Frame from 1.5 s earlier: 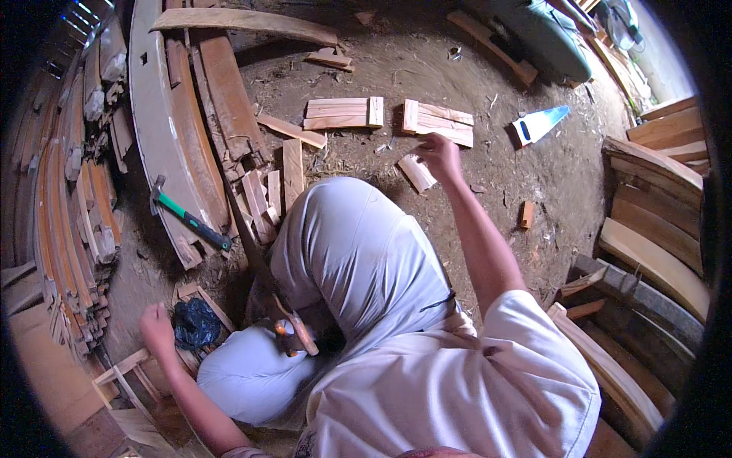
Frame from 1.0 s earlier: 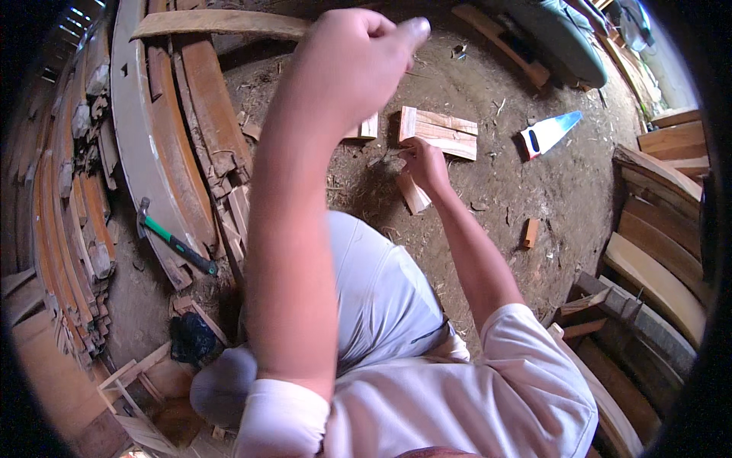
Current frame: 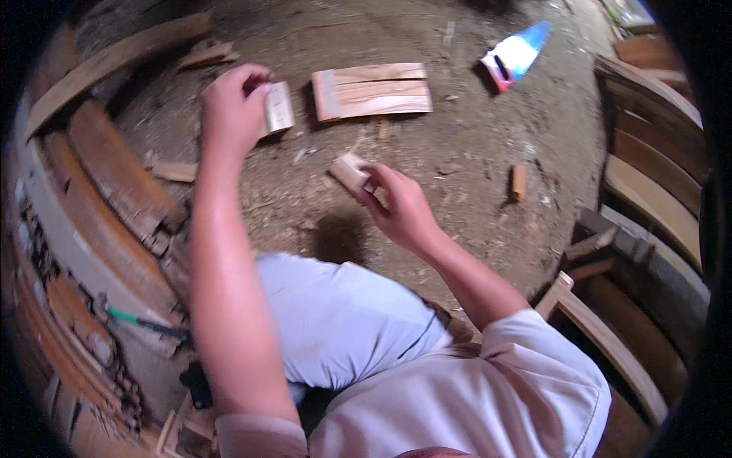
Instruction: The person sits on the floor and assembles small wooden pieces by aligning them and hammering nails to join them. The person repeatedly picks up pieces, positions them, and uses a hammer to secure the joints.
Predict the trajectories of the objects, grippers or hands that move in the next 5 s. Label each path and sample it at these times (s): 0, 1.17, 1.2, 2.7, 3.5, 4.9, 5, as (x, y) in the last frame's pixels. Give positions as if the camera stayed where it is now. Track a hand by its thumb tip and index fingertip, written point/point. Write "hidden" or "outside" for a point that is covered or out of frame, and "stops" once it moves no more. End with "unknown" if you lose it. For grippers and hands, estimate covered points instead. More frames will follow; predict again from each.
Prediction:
claw hammer with green and black handle: (141, 322) (144, 309) (142, 310) (121, 353) (201, 187) (454, 178) (454, 178)
dark handsaw with brown wooden handle: (218, 345) (218, 345) (218, 345) (164, 160) (129, 219) stops
left hand: (271, 86)/(270, 74) (169, 309)/(172, 299) (167, 311)/(169, 301) (166, 364)/(166, 360) (285, 314)/(281, 309) (292, 82)/(287, 80) (297, 85)/(291, 82)
right hand: (365, 194)/(368, 170) (249, 366)/(239, 354) (248, 364)/(240, 352) (144, 150)/(141, 141) (209, 250)/(213, 251) (378, 120)/(356, 78) (379, 119)/(357, 80)

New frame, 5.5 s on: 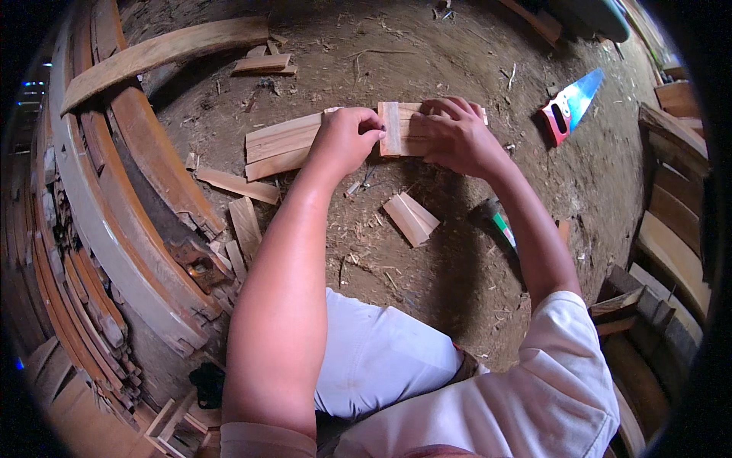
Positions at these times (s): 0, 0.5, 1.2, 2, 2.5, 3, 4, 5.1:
small metal nail: (384, 129) (388, 121) (387, 121) (391, 116) (389, 118) stops
left hand: (382, 132)/(377, 126) (388, 121)/(381, 118) stops
right hand: (432, 159)/(417, 119) (430, 156)/(416, 117) (430, 156)/(415, 116) (396, 159)/(395, 104) stops

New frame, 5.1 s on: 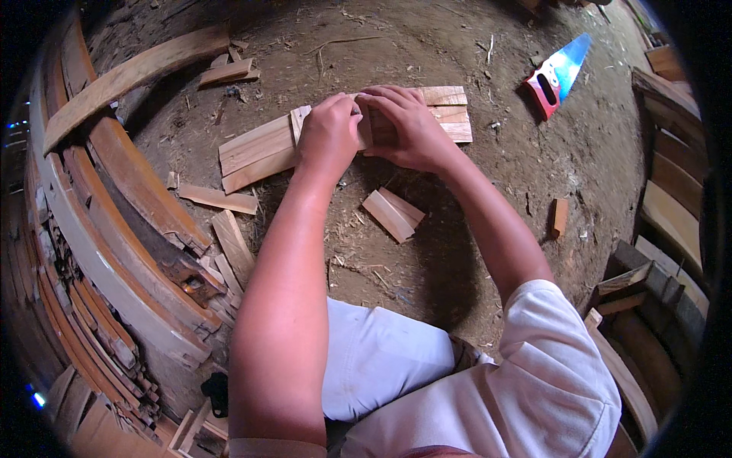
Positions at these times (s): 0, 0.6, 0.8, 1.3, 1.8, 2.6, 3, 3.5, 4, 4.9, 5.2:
claw hammer with green and black handle: hidden hidden (500, 219) (498, 222) (434, 135) (411, 136) (415, 130) (410, 135) (413, 130) (401, 141) (427, 126)
right hand: (370, 150)/(363, 97) (446, 170)/(461, 132) (504, 243)/(512, 226) (508, 256)/(516, 240) (474, 199)/(468, 152) (449, 189)/(438, 142) (451, 191)/(440, 144) (448, 194)/(437, 147) (447, 194)/(441, 144) (442, 196)/(432, 148) (456, 193)/(456, 143)

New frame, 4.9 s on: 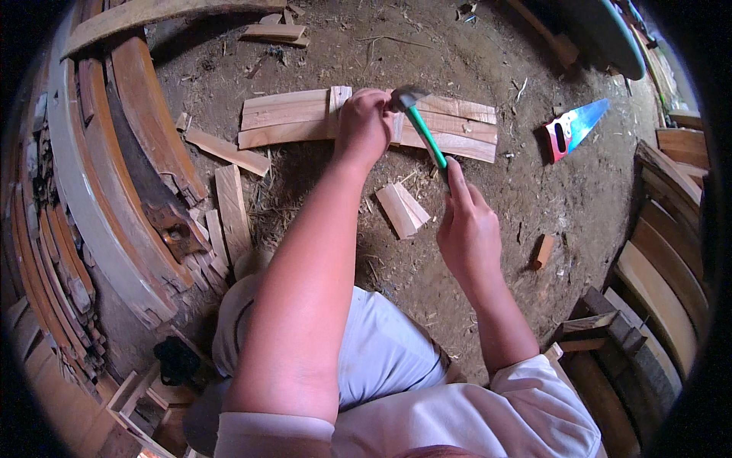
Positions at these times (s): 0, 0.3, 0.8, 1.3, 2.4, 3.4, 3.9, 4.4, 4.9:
claw hammer with green and black handle: (431, 143) (462, 137) (471, 156) (481, 220) stops
wide slatted wooden panel with grey crosspiece: (444, 125) (441, 125) (437, 124) (440, 125) (439, 121) (441, 122) (445, 129) (438, 141) (441, 106)
small metal nail: (395, 110) (399, 109) (438, 110) stops
left hand: (391, 108)/(386, 106) (397, 122)/(390, 109) (389, 155)/(397, 78) (387, 154)/(394, 82) (387, 152)/(389, 85) (391, 138)/(406, 88) (388, 152)/(397, 95) (394, 177)/(387, 119) (394, 195)/(362, 109)
right hand: (452, 203)/(456, 158) (468, 202)/(482, 159) (473, 206)/(479, 183) (485, 207)/(491, 181) (446, 157)/(442, 127) (447, 155)/(441, 125) (438, 173)/(424, 172) (398, 146)/(388, 140) (420, 163)/(413, 155)

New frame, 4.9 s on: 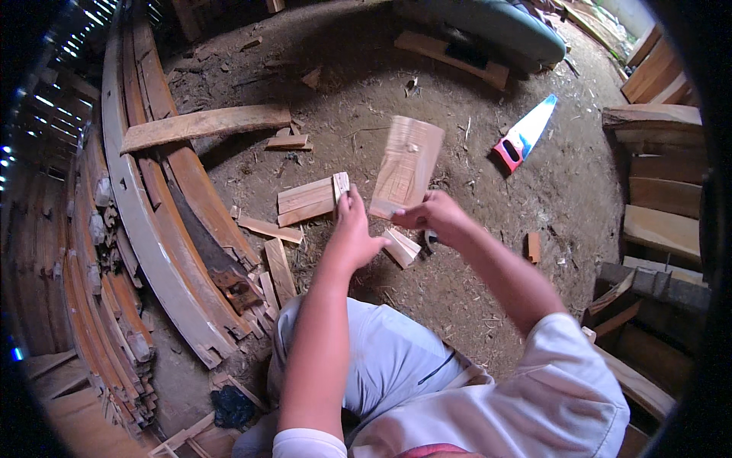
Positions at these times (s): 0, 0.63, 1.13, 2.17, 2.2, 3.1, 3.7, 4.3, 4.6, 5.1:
wide slatted wooden panel with grey crosspiece: (406, 167) (357, 148) (359, 167) (379, 192) (375, 192) stops
left hand: (389, 236)/(355, 184) (383, 177)/(387, 177) (404, 186)/(403, 190) (342, 192)/(318, 165) (343, 196)/(322, 175) (354, 207)/(339, 213) (344, 209)/(323, 214) (340, 208)/(320, 212) (340, 208)/(321, 210) (340, 203)/(317, 196)
right hand: (403, 211)/(399, 207) (396, 149)/(397, 147) (406, 176)/(404, 176) (412, 188)/(420, 187) (411, 188)/(419, 187) (410, 189)/(417, 178) (410, 194)/(421, 181) (405, 195)/(414, 184) (405, 195)/(413, 183) (419, 192)/(420, 181)

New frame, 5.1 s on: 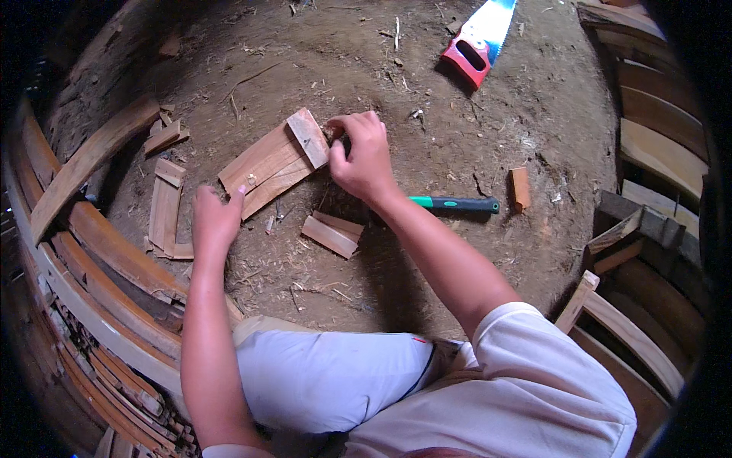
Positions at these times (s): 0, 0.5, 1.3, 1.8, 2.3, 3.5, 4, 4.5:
wide slatted wooden panel with grey crosspiece: (274, 164) (275, 161) (273, 164) (256, 178) stops
left hand: (243, 190)/(214, 191) (320, 177)/(278, 106) (324, 162)/(285, 104) (303, 183)/(261, 127) (303, 188)/(265, 130) (221, 183)/(208, 198) stops
right hand: (338, 143)/(334, 127) (351, 140)/(340, 122) (353, 140)/(342, 123) (351, 139)/(342, 122) (330, 152)/(321, 132) (300, 189)/(306, 154) stops

